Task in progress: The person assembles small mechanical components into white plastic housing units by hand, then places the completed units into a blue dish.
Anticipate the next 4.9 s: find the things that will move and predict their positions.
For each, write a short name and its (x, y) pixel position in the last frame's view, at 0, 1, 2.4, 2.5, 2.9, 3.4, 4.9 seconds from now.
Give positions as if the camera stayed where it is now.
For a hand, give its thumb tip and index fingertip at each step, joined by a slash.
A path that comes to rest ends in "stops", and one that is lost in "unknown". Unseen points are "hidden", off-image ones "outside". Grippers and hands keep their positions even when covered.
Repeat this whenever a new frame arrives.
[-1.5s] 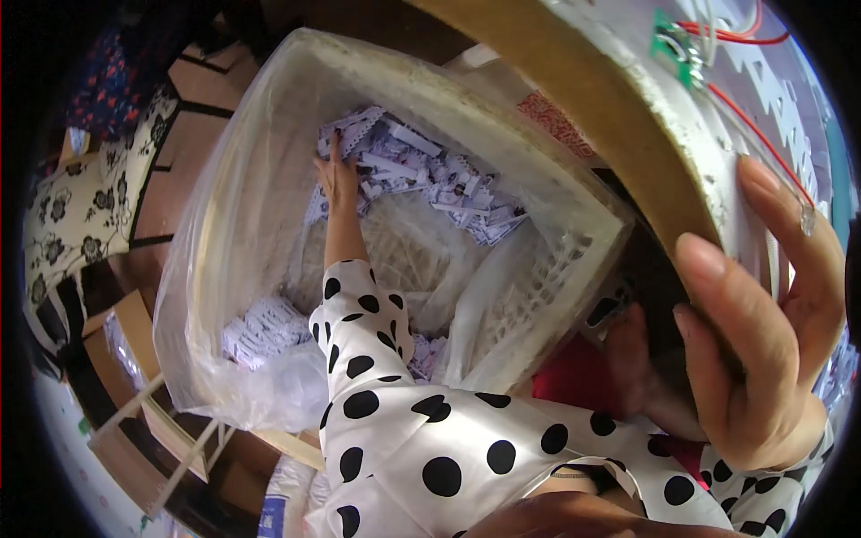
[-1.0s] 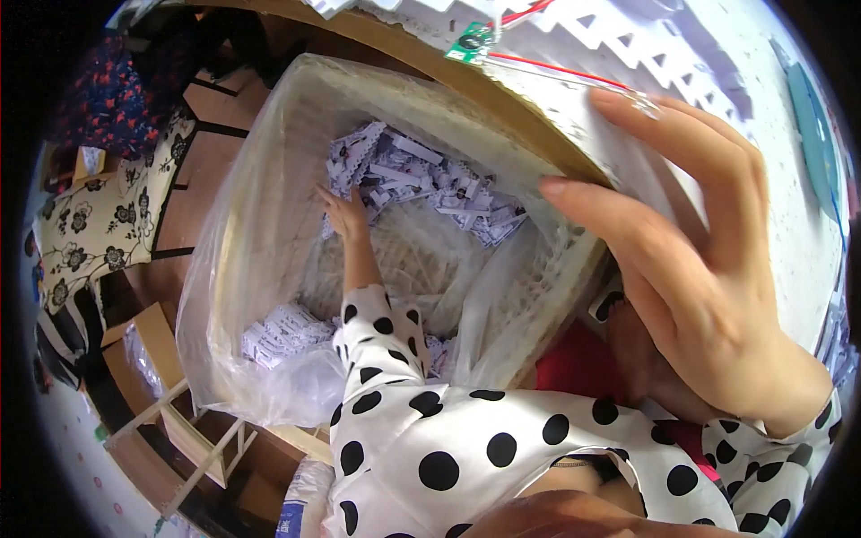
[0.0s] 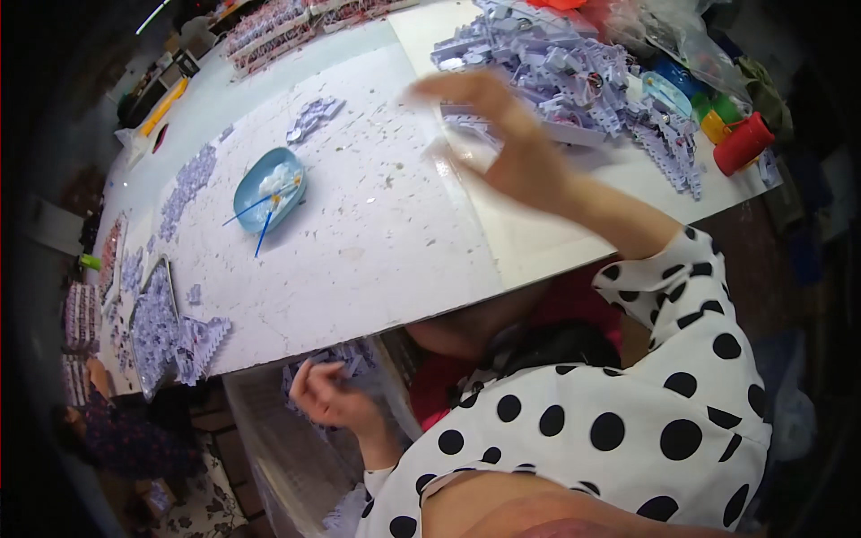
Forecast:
white triangular housing with speaker: hidden (492, 31) (395, 224) (396, 224) (401, 224) (356, 234) (284, 446)
white triangular housing with wires: hidden hidden (586, 59) (585, 57) (527, 20) (393, 225) (310, 429)
left hand: (309, 378)/(299, 363) (480, 45)/(468, 54) (355, 243)/(369, 241) (356, 243)/(370, 238) (353, 241)/(368, 237) (330, 225)/(376, 226) (286, 451)/(287, 427)
right hand: (434, 151)/(413, 97) (518, 29)/(530, 9) (570, 91)/(562, 51) (578, 88)/(563, 53) (572, 46)/(551, 18) (435, 209)/(397, 208) (327, 425)/(305, 380)

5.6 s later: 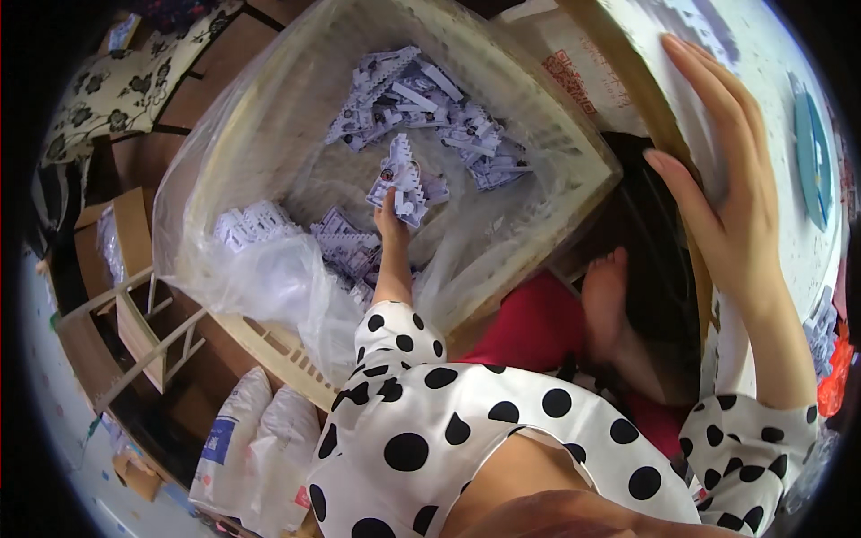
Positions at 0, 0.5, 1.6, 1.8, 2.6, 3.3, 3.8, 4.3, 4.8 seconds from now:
white triangular housing with speaker: (400, 186) (454, 114) hidden hidden hidden hidden hidden hidden hidden
white triangular housing with wires: (408, 182) (461, 113) hidden hidden hidden hidden hidden hidden hidden
white triangular housing with speaker: (735, 422) (735, 422) (735, 422) (735, 422) (742, 406) (731, 436) (768, 334) (429, 160) (491, 160)
left hand: (389, 190)/(391, 186) (456, 120)/(445, 120) (436, 138)/(440, 138) (462, 152)/(461, 150) (719, 442)/(717, 439) (718, 455)/(731, 417) (748, 420)/(763, 386) (433, 182)/(426, 174) (487, 182)/(481, 176)
right hand: (676, 149)/(669, 49) (710, 193)/(704, 89) (625, 115)/(635, 44) (744, 187)/(779, 129) (731, 412)/(749, 434) (710, 451)/(728, 465) (714, 410)/(769, 429) (731, 334)/(789, 313) (717, 365)/(768, 305)

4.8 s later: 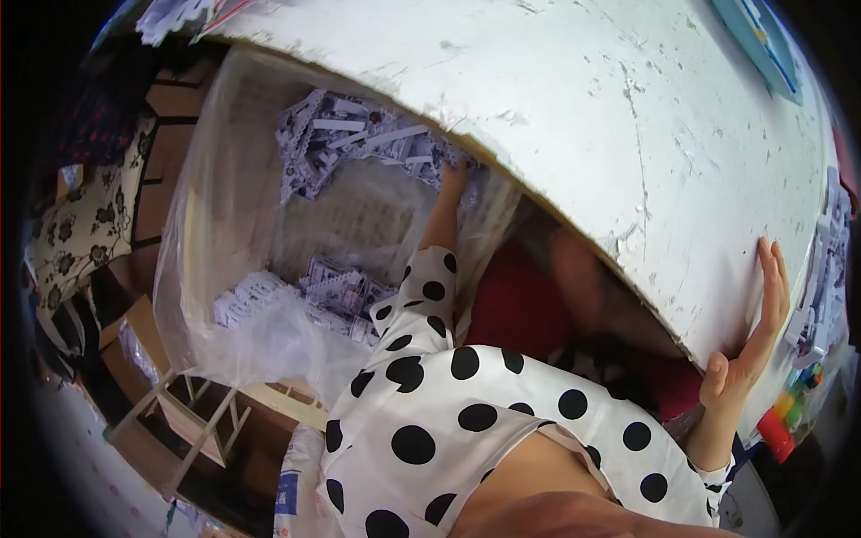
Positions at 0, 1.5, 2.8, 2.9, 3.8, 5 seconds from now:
white toothed housing with red wires: hidden (822, 295) (283, 195) (256, 228) (354, 237) (492, 276)
left hand: (447, 186)/(442, 182) (744, 387)/(747, 377) (254, 249)/(275, 207) (237, 258)/(245, 221) (323, 270)/(340, 217) (463, 308)/(488, 246)
right hand: (704, 358)/(768, 257) (800, 303)/(823, 311) (732, 359)/(835, 386) unknown

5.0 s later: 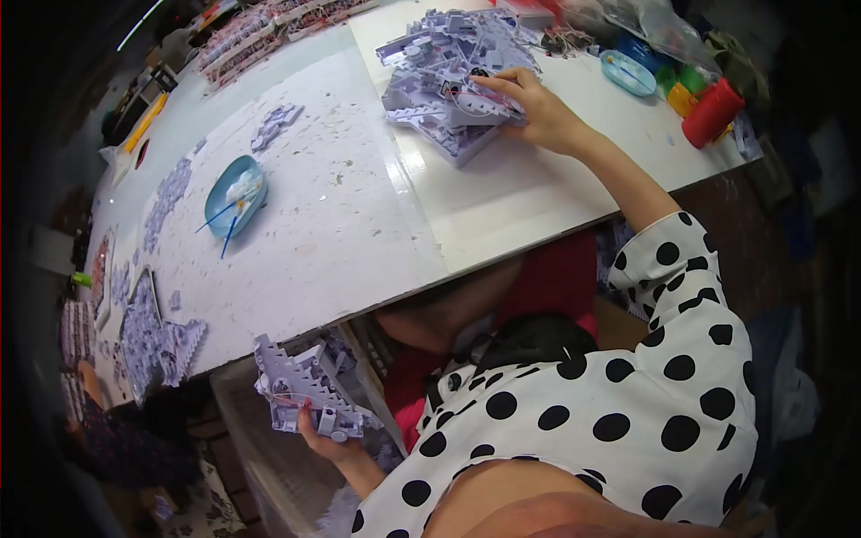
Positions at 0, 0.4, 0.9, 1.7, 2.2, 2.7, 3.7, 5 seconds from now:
white toothed housing with red wires: (307, 393) (314, 385) (327, 367) (335, 375) (326, 383) (314, 396) (305, 400) (355, 441)
white triangular housing with dangling wires: (478, 97) (423, 94) (293, 183) (301, 243) (309, 243) (306, 248) (332, 191) (321, 426)
white triangular housing shell: hidden hidden hidden (285, 249) (285, 249) (285, 249) (285, 249) (264, 484)
left hand: (299, 411)/(298, 385) (308, 402)/(312, 381) (317, 380)/(315, 364) (329, 386)/(323, 369) (317, 394)/(309, 379) (309, 405)/(301, 390) (304, 412)/(299, 396) (324, 460)/(319, 433)
right hand: (502, 131)/(474, 82) (489, 120)/(444, 80) (375, 194)/(303, 182) (367, 232)/(294, 240) (388, 336)/(374, 330) (281, 255)/(281, 221) (302, 220)/(336, 195) (309, 445)/(289, 400)

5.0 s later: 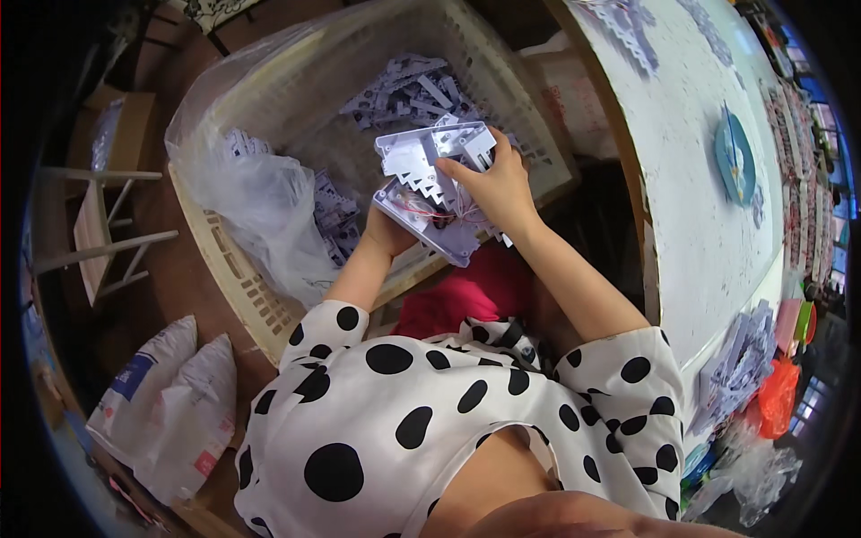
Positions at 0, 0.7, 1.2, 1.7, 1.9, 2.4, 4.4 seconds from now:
white toothed housing with red wires: (430, 218) (429, 197) (429, 200) (420, 179) (424, 171) (424, 162) (418, 157)
white triangular housing with dangling wires: (430, 159) (421, 175) (416, 183) (402, 171) (401, 167) (408, 171) hidden
white triangular housing shell: (455, 145) (439, 138) (433, 152) hidden hidden hidden hidden
left hand: (391, 170)/(430, 163) (403, 202)/(424, 186) (406, 208)/(417, 191) (385, 181)/(391, 173) (390, 179)/(395, 168) (411, 172)/(405, 177) (381, 165)/(374, 147)
right hand: (441, 168)/(490, 132) (431, 172)/(462, 151) (433, 183)/(455, 148) (649, 213)/(672, 143) (665, 204)/(674, 131) (661, 208)/(665, 128) (697, 276)/(732, 217)

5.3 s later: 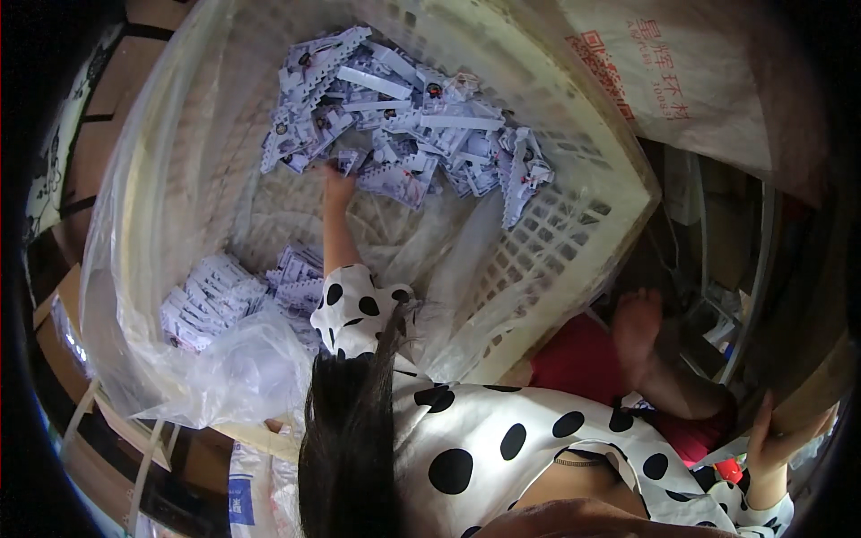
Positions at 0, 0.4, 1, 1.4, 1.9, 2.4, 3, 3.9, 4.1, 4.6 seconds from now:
white triangular housing with speaker: hidden hidden hidden hidden (778, 383) (778, 383) (773, 356) (745, 375) stops
left hand: (356, 168)/(338, 148) (344, 179)/(332, 153) (464, 126)/(477, 93) (457, 137)/(485, 104) (420, 172)/(402, 140) (723, 380)/(750, 356) (759, 371)/(778, 357) (747, 402)/(767, 358) stops
right hand: (785, 402)/(827, 410) (783, 394)/(826, 399) (774, 377)/(810, 347) (774, 355)/(814, 320) (726, 308)/(796, 288) (771, 436)/(788, 442) (757, 367)/(766, 367) (747, 416)/(768, 414) (755, 354)/(782, 359) (753, 372)/(768, 362)

